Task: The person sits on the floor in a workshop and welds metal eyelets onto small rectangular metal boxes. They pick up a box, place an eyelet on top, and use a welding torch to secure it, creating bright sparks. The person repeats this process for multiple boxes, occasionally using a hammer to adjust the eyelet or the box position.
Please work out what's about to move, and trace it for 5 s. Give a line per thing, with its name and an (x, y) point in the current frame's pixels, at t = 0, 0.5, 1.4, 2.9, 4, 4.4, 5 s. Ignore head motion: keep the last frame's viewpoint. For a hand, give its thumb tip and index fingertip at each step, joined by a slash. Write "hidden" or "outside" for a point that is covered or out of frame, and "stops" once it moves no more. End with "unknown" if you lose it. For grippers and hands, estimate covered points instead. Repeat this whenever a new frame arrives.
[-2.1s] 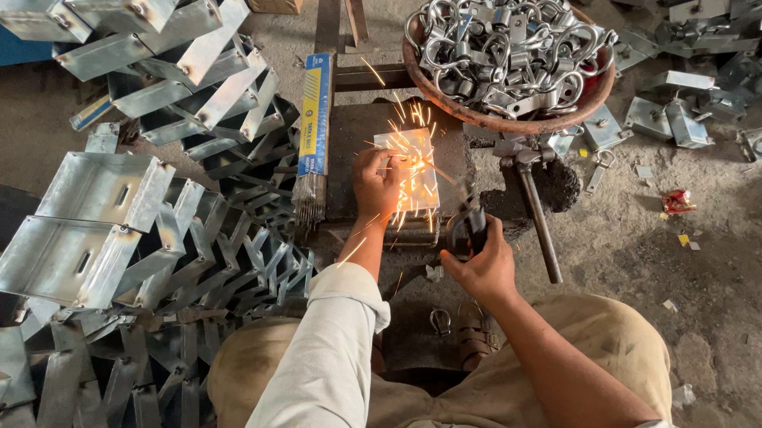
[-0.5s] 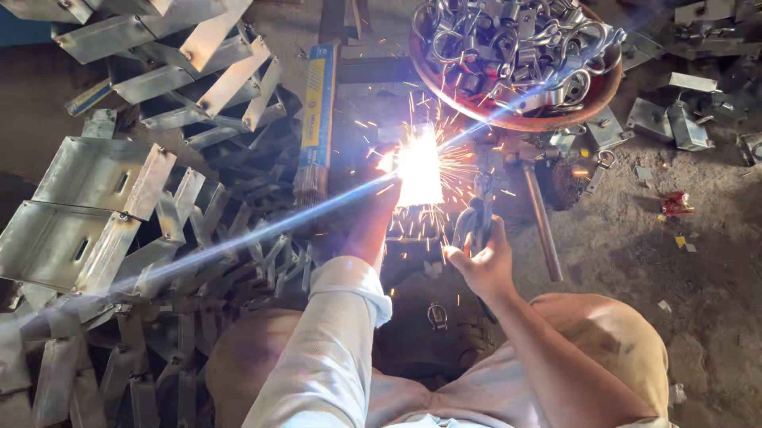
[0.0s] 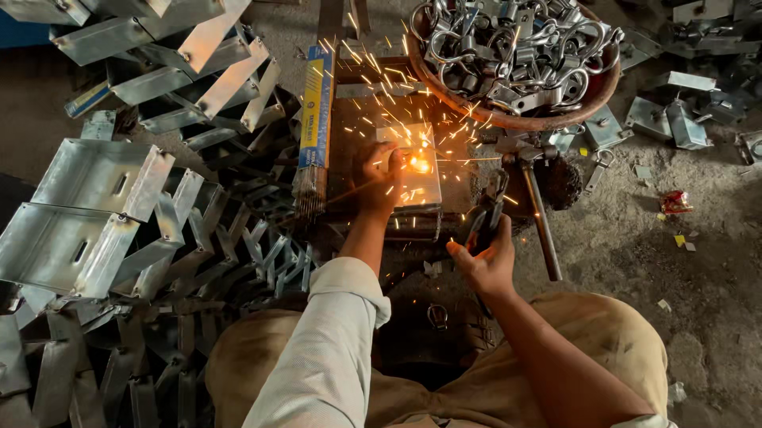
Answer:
black welding electrode holder: (486, 220) (478, 225) (475, 221) (524, 230) (499, 232) (491, 236) (492, 235)
rectangular metal box with eyelet: (408, 164) (412, 164) (410, 164) (394, 180) (424, 196) stops
left hand: (397, 151)/(393, 147) (398, 153)/(394, 152) (396, 153)/(394, 150) (349, 220)/(413, 210) (374, 237)/(367, 167) stops
right hand: (455, 246)/(480, 228) (450, 246)/(477, 222) (446, 246)/(469, 219) (517, 224)/(531, 220) (478, 250)/(508, 217) (471, 252)/(496, 221) (471, 248)/(487, 221)

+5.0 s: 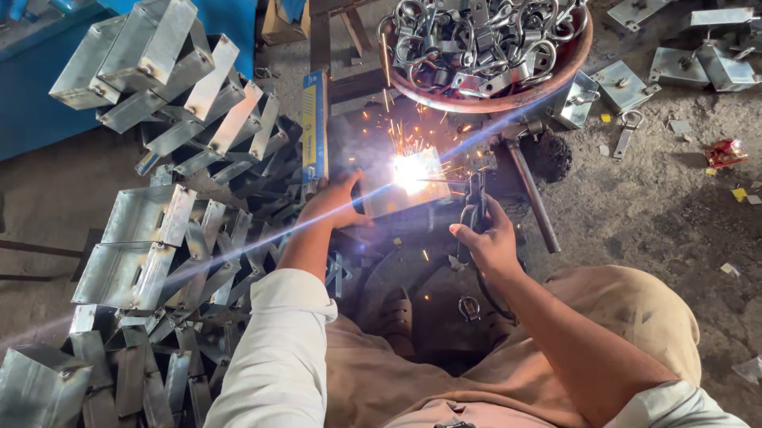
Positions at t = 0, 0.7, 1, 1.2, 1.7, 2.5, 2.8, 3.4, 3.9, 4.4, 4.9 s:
black welding electrode holder: (474, 212) (467, 215) (464, 214) (480, 206) (364, 271) (344, 251) (337, 256) (340, 254) (342, 254) (344, 250) (388, 260)
left hand: (369, 229)/(358, 169) (363, 228)/(352, 170) (364, 229)/(350, 168) (383, 220)/(352, 167) (318, 182)/(315, 180) (304, 188)/(298, 184) (303, 190)/(297, 185) (301, 192)/(295, 187) (303, 192)/(298, 189) (300, 194)/(293, 191) (469, 306)/(457, 292)
right hand: (454, 227)/(468, 199) (447, 230)/(469, 198) (444, 221)/(459, 197) (470, 205)/(483, 177) (410, 276)/(409, 242) (397, 253)/(399, 220) (393, 256)/(394, 222) (394, 253)/(398, 220) (397, 253)/(400, 219) (406, 247)/(409, 209) (534, 229)/(524, 164)

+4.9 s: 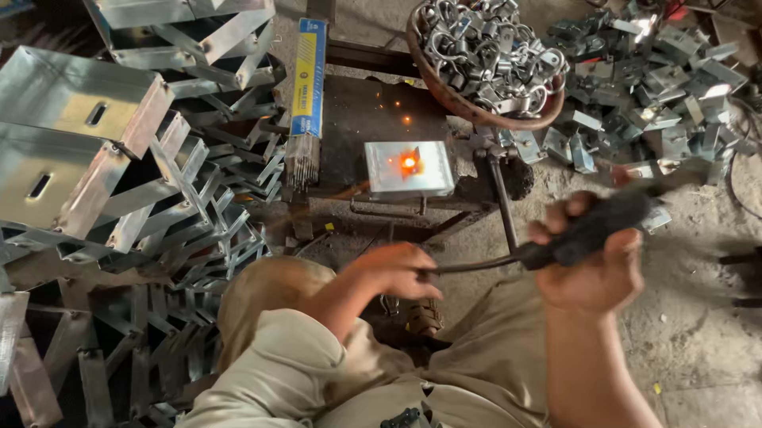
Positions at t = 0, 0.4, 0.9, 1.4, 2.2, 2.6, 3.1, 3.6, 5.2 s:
black welding electrode holder: (601, 222) (643, 240) (545, 239) (539, 242) (590, 323) (612, 338) stops
rectangular metal box with eyelet: (408, 168) (408, 168) (408, 168) (408, 168) (408, 168) (396, 151) (420, 147) (382, 181) hidden
left hand: (439, 299)/(421, 285) (318, 268)/(307, 254) (250, 241)/(238, 235) (217, 379)/(205, 367) (345, 219)/(332, 174) (367, 190)/(357, 111) (391, 170)/(408, 115) (351, 157)/(373, 146) (301, 202)/(293, 175)
right hand: (637, 232)/(614, 184) (654, 231)/(629, 199) (506, 236)/(515, 207) (531, 230)/(511, 214) (582, 312)/(574, 306) (601, 309)/(593, 325) (474, 271)/(472, 268) (415, 306)/(417, 294) (443, 309)/(434, 294)

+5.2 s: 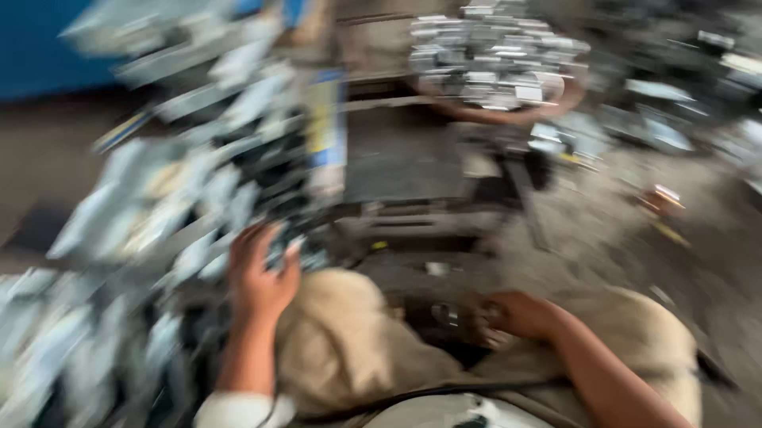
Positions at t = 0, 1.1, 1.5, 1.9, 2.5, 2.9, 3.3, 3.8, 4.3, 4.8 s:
slotted rectangular metal box: (101, 232) (335, 255) (414, 205) (425, 187) (420, 198) (416, 205) stops
shiny metal eyelet ring: hidden hidden hidden hidden (514, 88) (460, 190) (431, 206) (419, 192) stops
metal-handled hammer: (524, 190) (524, 190) (524, 190) (524, 190) (524, 190) (524, 190) (524, 190) (530, 184) (579, 149) (497, 194)
left hand: (291, 246)/(276, 226) (304, 235)/(312, 237) (404, 250)/(405, 240) (456, 205)/(450, 189) (528, 91)/(508, 90) (454, 176)/(456, 181) (422, 179)/(427, 188) (417, 169)/(413, 168) stops
right hand: (487, 323)/(477, 307) (456, 239)/(456, 215) (471, 220)/(477, 200) (451, 230)/(459, 212) (492, 199)/(509, 178) (480, 224)/(482, 207) (479, 232)/(485, 211) (540, 229)/(548, 204) (575, 220)/(570, 202) (518, 251)/(516, 243)

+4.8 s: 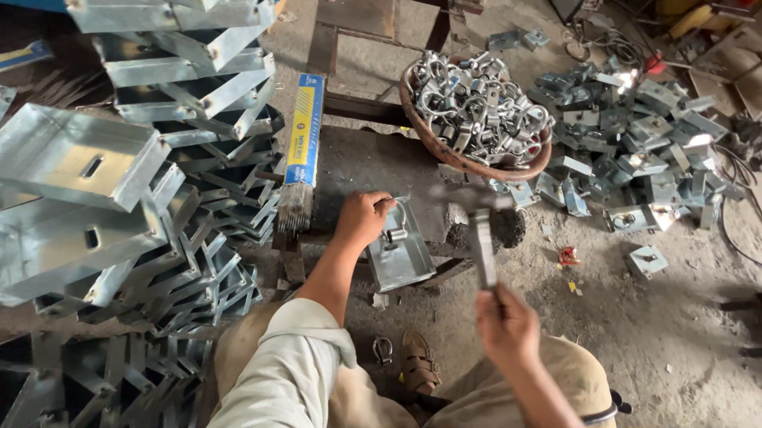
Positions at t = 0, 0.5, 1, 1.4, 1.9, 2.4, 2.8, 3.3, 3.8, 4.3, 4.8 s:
black welding electrode holder: (621, 405) (621, 405) (621, 405) (621, 405) (621, 405) (621, 405) (621, 405) (595, 396) (675, 285) (493, 261) (492, 255)
slotted rectangular metal box: (400, 246) (400, 246) (396, 242) (402, 244) (392, 197) (385, 203) (390, 204) (388, 199) (394, 175) (388, 199) (396, 183)
shiny metal eyelet ring: (395, 222) (389, 223) (384, 225) (390, 227) (379, 190) (376, 193) (381, 193) (381, 189) (384, 166) (377, 193) (379, 180)
metal-handled hammer: (482, 244) (437, 275) (450, 278) (503, 239) (506, 233) (517, 241) stops
left hand: (392, 202)/(391, 201) (391, 203)/(388, 201) (378, 207)/(371, 200) (382, 205)/(376, 200) (389, 227)/(386, 208) (378, 190)/(375, 187) (378, 189)/(379, 184) (375, 188)/(378, 182) (375, 169)/(382, 161) (374, 191)/(377, 186) (374, 172)/(378, 171)
right hand: (483, 299)/(479, 290) (451, 314)/(448, 305) (450, 313)/(448, 306) (494, 278)/(501, 262) (482, 273)/(489, 250) (576, 313)/(587, 301) (608, 378)/(623, 378) (577, 370)/(562, 371) (655, 295)/(659, 280) (475, 257)/(464, 251) (471, 265)/(469, 251)

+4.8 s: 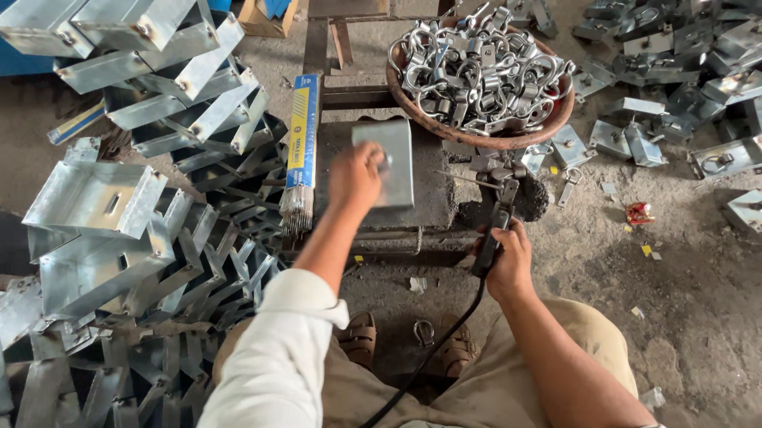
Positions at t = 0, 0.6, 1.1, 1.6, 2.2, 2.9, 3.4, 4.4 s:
black welding electrode holder: (498, 226) (514, 226) (496, 224) (491, 227) (495, 220) (491, 220) stops
slotted rectangular metal box: (382, 164) (384, 188) (382, 181) (397, 183) (404, 181) stops
shiny metal eyelet ring: (382, 159) (381, 185) (382, 175) (396, 178) (401, 176) (401, 176) hidden hidden
left hand: (375, 152)/(379, 151) (380, 192)/(373, 162) (382, 171)/(380, 168) (393, 173)/(389, 171) stops
right hand: (500, 232)/(498, 216) (517, 225)/(516, 213) (496, 226)/(496, 212) (459, 233)/(480, 215) (448, 227)/(473, 205) (441, 229)/(467, 207) (443, 228)/(460, 208) (440, 228)/(457, 207)

